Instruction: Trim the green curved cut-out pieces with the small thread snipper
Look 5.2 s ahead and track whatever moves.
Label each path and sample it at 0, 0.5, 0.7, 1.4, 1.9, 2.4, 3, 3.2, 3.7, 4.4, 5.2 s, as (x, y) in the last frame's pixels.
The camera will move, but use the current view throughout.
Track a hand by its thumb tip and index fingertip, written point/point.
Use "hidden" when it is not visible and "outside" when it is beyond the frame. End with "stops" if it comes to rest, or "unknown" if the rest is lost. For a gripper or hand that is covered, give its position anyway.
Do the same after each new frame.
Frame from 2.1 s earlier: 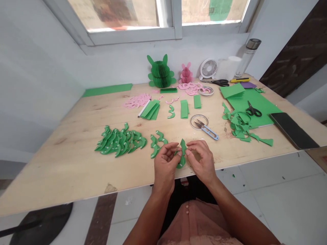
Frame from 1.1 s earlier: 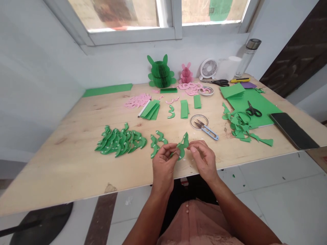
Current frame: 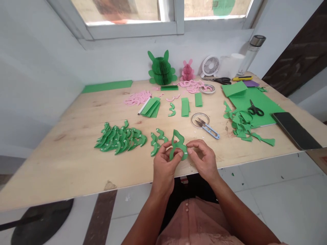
right hand: (189, 150)/(187, 149) (188, 152)/(186, 154) (187, 153)/(185, 151) (187, 154)/(184, 154) (187, 153)/(185, 154) stops

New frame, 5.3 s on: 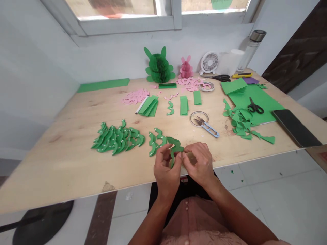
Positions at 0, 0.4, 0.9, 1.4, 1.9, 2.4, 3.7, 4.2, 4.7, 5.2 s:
green wavy paper cut-out: (175, 148) (175, 148) (178, 148) (174, 148) (172, 147) (180, 144) (182, 147) (186, 153) (192, 162) (193, 161)
left hand: (180, 154)/(172, 146) (180, 153)/(171, 146) (180, 156)/(173, 147) (180, 153)/(171, 146) (180, 152)/(170, 145) (181, 155)/(174, 142) (181, 150)/(180, 152) (187, 154)/(187, 159) (192, 159)/(191, 165) (191, 160)/(192, 167)
right hand: (185, 154)/(184, 155) (186, 154)/(185, 155) (186, 154)/(184, 157) (186, 154)/(184, 156) (190, 148)/(189, 149) (189, 150)/(188, 154) (188, 153)/(187, 158) (189, 152)/(188, 154) (190, 151)/(190, 155) (193, 149)/(192, 153)

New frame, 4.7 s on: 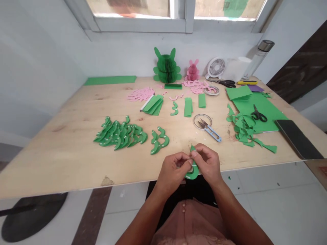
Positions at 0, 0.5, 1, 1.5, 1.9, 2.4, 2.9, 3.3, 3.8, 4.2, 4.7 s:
green wavy paper cut-out: (194, 164) (195, 164) (198, 161) (197, 162) (197, 162) (196, 162) (192, 149) (188, 142) (186, 135) stops
left hand: (194, 161)/(193, 167) (193, 162)/(194, 169) (192, 164)/(195, 169) (195, 165)/(196, 166) (196, 174)/(196, 173) (191, 175)/(192, 167) (190, 148)/(189, 146) (190, 136)/(190, 136) (187, 132)/(187, 133) (185, 135)/(187, 135) (185, 136)/(188, 136)
right hand: (192, 153)/(193, 157) (196, 151)/(195, 155) (200, 151)/(196, 155) (201, 150)/(198, 153) (201, 149)/(199, 154) (202, 149)/(199, 154) (194, 138)/(191, 141) (190, 131)/(188, 134) (191, 133)/(187, 131) (189, 132)/(187, 132) (190, 133)/(188, 134)

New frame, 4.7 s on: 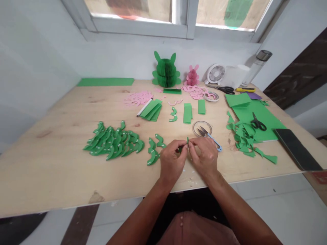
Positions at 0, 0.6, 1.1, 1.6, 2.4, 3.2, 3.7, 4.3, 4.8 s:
green wavy paper cut-out: (188, 145) (187, 145) (187, 144) (187, 144) (184, 147) (188, 147) (194, 148) (187, 140) (184, 140)
left hand: (186, 146)/(189, 146) (186, 147)/(189, 146) (185, 146)/(188, 145) (185, 147)/(188, 146) (185, 144)/(185, 143) (187, 145)/(188, 142) (193, 151)/(194, 153) (187, 145)/(186, 146) (186, 145)/(186, 148)
right hand: (191, 143)/(189, 145) (191, 144)/(189, 145) (191, 144)/(188, 144) (190, 145)/(188, 145) (195, 145)/(194, 150) (194, 143)/(193, 146) (198, 140)/(196, 142) (194, 144)/(192, 144) (192, 145)/(189, 144)

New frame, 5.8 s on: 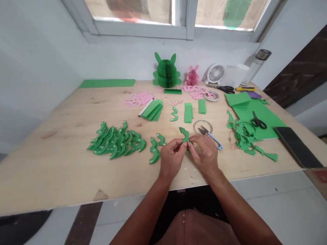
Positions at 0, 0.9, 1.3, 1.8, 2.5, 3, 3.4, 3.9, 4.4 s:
right hand: (190, 144)/(188, 143) (191, 145)/(189, 144) (193, 143)/(192, 144) (190, 144)/(189, 144) (196, 142)/(195, 143) (197, 142)/(192, 142) (194, 143)/(193, 145) stops

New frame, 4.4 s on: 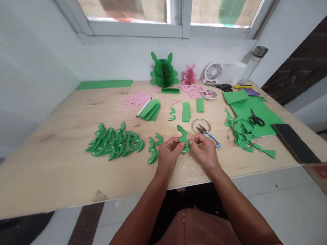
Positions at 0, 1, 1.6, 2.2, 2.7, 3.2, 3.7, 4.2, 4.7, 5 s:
green wavy paper cut-out: (183, 138) (183, 139) (185, 137) (184, 138) (184, 138) (186, 137) (185, 134) (187, 131) (182, 129) (183, 129)
right hand: (191, 142)/(190, 145) (191, 142)/(190, 145) (191, 140)/(191, 143) (191, 141)/(190, 144) (191, 141)/(191, 144) (193, 140)/(192, 142) (191, 140)/(192, 143) (194, 136)/(195, 140) (190, 143)/(188, 145) (188, 143)/(188, 145)

